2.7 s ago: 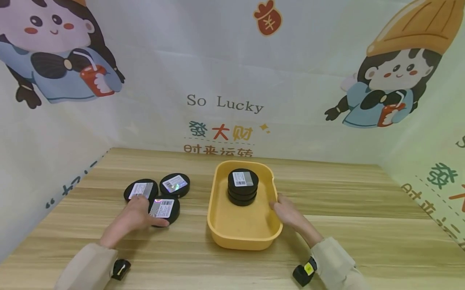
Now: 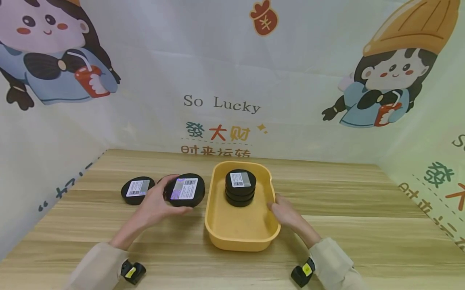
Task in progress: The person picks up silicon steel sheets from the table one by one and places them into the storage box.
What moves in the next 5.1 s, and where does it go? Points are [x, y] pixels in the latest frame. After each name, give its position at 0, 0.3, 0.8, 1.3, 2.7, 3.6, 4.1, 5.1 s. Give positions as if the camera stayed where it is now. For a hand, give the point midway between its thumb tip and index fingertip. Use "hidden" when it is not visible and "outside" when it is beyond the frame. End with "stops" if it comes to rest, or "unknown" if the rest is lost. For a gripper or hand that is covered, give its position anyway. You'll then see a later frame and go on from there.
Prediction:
black round disc with label: [186, 190] [198, 195] [220, 202] [234, 208] [246, 224] [244, 226] stops
left hand: [183, 189] [196, 193] [214, 196] [227, 204] [236, 219] [228, 219] [231, 219] [190, 184]

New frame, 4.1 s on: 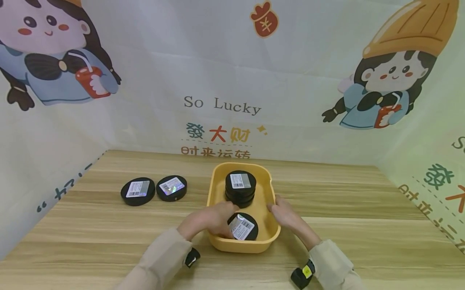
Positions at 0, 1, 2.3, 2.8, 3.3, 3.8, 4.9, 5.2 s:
black round disc with label: [138, 191] [138, 191] [141, 190] [142, 189] [143, 190] hidden [145, 179] [153, 177]
left hand: [231, 220] [190, 185] [139, 188] [142, 194] [141, 195] unknown

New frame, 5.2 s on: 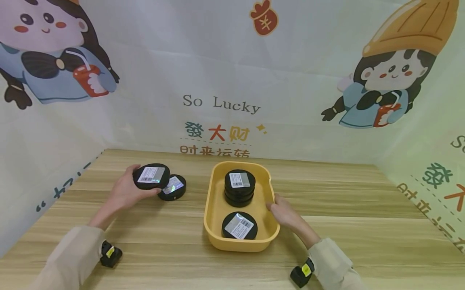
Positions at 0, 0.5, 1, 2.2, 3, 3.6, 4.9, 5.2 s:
black round disc with label: [152, 176] [167, 182] [180, 186] [224, 203] [235, 215] [236, 219] [239, 221] [239, 221]
left hand: [150, 175] [166, 180] [179, 184] [216, 199] [227, 209] [228, 212] stops

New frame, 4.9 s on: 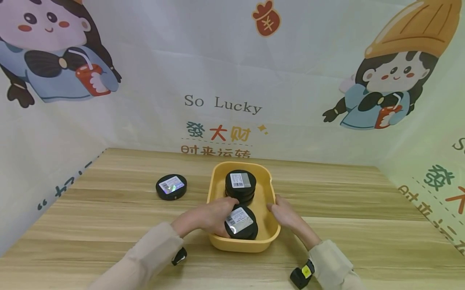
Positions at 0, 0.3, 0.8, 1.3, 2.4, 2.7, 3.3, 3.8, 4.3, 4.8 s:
left hand: [229, 214] [230, 215] [232, 215] [235, 217] [222, 199] [209, 188] [181, 183] [168, 182] [166, 186] [169, 191]

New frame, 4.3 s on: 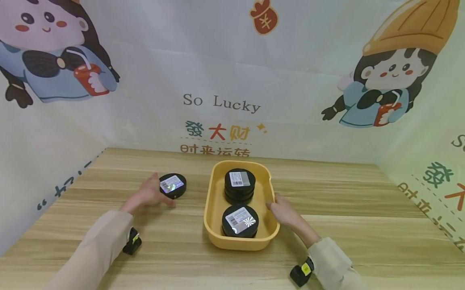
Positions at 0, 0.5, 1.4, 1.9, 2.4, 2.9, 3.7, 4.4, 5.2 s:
black round disc with label: [172, 185] [174, 185] [173, 186] [168, 185] [164, 180] [168, 176] [186, 176] [206, 186] [226, 200]
left hand: [166, 186] [168, 191] [169, 189] [164, 187] [162, 183] [165, 174] [181, 174] [203, 184] [220, 195]

